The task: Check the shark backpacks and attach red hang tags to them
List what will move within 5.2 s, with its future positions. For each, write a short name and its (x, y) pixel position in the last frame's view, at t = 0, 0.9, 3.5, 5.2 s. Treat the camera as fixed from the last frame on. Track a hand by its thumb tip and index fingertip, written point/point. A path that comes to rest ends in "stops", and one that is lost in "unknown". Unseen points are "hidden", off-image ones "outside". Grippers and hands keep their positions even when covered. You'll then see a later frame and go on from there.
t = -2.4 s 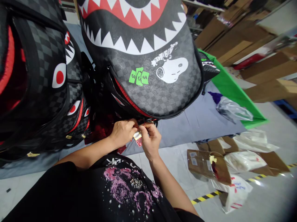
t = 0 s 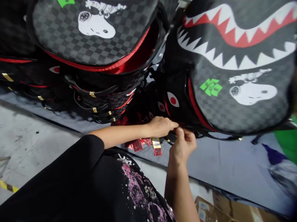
left hand: (173, 128)/(174, 128) (171, 126)/(172, 126) (87, 82)/(89, 78) (83, 95)/(87, 95)
right hand: (179, 127)/(179, 129) (180, 128)/(177, 129) (128, 119)/(128, 121) (89, 96)/(89, 97)

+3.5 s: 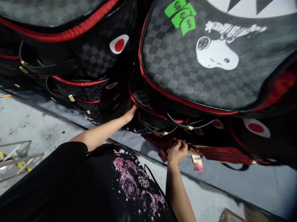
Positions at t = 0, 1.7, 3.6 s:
left hand: (138, 101)/(137, 94) (122, 109)/(125, 109) (109, 113)/(111, 113)
right hand: (179, 140)/(177, 141) (129, 111)/(128, 112) (119, 106)/(120, 105)

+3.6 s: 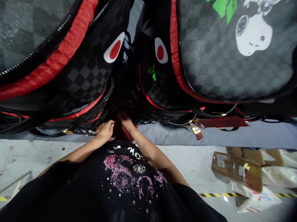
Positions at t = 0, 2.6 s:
left hand: (113, 126)/(114, 124) (142, 125)/(143, 125)
right hand: (121, 114)/(121, 112) (143, 122)/(145, 121)

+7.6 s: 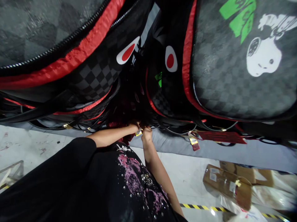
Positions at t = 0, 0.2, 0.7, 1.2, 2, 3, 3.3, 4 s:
right hand: (143, 124)/(142, 125) (143, 124)/(143, 124) (144, 125)/(143, 125) (140, 125)/(139, 124) (142, 125)/(142, 118) (147, 125)/(144, 128) unknown

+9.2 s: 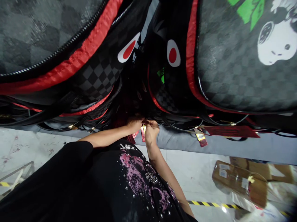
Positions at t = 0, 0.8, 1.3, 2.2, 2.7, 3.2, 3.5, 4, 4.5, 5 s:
dark card tag with red edge: hidden hidden hidden hidden hidden (134, 115) (134, 122) (140, 120) hidden hidden
left hand: (142, 122)/(144, 122) (134, 123)/(135, 120) (120, 120)/(121, 119) (133, 114)/(142, 112) (132, 112)/(140, 110) (141, 113)/(143, 113) (138, 118)/(143, 111) (147, 122)/(148, 124) stops
right hand: (147, 121)/(147, 122) (149, 121)/(147, 123) (145, 127)/(143, 125) (154, 119)/(157, 113) (155, 119)/(157, 113) (159, 121)/(156, 122) (155, 120)/(152, 122) (155, 123)/(154, 125) (155, 119)/(154, 121) (151, 118)/(151, 120)

